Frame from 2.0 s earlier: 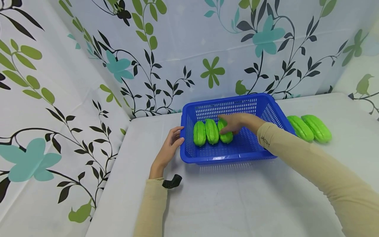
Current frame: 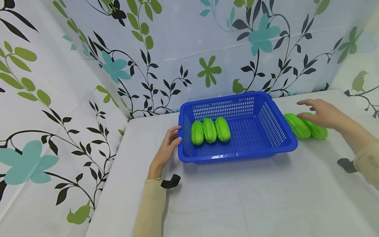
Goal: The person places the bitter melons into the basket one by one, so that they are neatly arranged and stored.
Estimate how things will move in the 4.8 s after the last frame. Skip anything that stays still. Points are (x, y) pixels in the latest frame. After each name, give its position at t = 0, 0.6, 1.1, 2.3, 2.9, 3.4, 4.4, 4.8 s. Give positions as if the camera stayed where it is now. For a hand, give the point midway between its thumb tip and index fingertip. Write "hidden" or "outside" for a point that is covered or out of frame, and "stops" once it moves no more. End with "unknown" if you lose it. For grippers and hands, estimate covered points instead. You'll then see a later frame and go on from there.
green bitter melon: (314, 127) (314, 127) (313, 126) (319, 127) (314, 106) (293, 100) (260, 99) (246, 95)
right hand: (294, 110) (304, 117) (304, 122) (308, 122) (304, 99) (283, 93) (249, 93) (235, 90)

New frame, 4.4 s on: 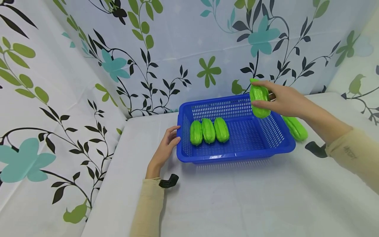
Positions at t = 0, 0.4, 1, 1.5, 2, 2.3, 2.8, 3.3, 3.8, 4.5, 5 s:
green bitter melon: (259, 99) (246, 96) (239, 99) (233, 111) (234, 120) (235, 123) (235, 128) stops
right hand: (248, 94) (235, 90) (228, 95) (222, 107) (222, 119) (222, 121) (223, 124) (224, 125) (223, 125) (223, 124) (226, 113)

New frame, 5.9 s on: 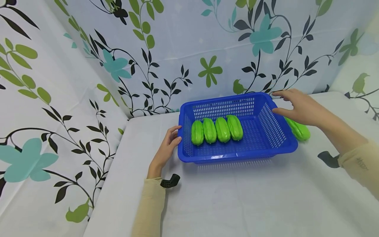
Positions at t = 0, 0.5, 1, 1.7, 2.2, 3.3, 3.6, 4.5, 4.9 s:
green bitter melon: (298, 129) (298, 129) (297, 128) (297, 128) (299, 129) (303, 117) (300, 104) (273, 82) (264, 78)
right hand: (269, 104) (288, 116) (288, 123) (288, 127) (288, 127) (292, 113) (289, 99) (265, 78) (254, 75)

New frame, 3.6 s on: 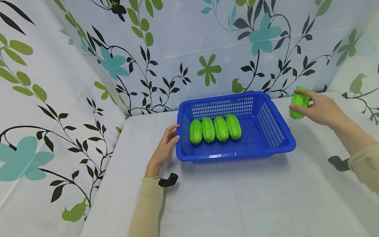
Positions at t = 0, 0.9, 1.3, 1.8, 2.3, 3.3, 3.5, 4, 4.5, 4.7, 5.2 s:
green bitter melon: (299, 103) (274, 81) (264, 77) (254, 83) (246, 94) (246, 116) (247, 118) (247, 122) (247, 125) stops
right hand: (288, 99) (265, 78) (253, 74) (243, 79) (235, 91) (234, 115) (235, 118) (236, 123) stops

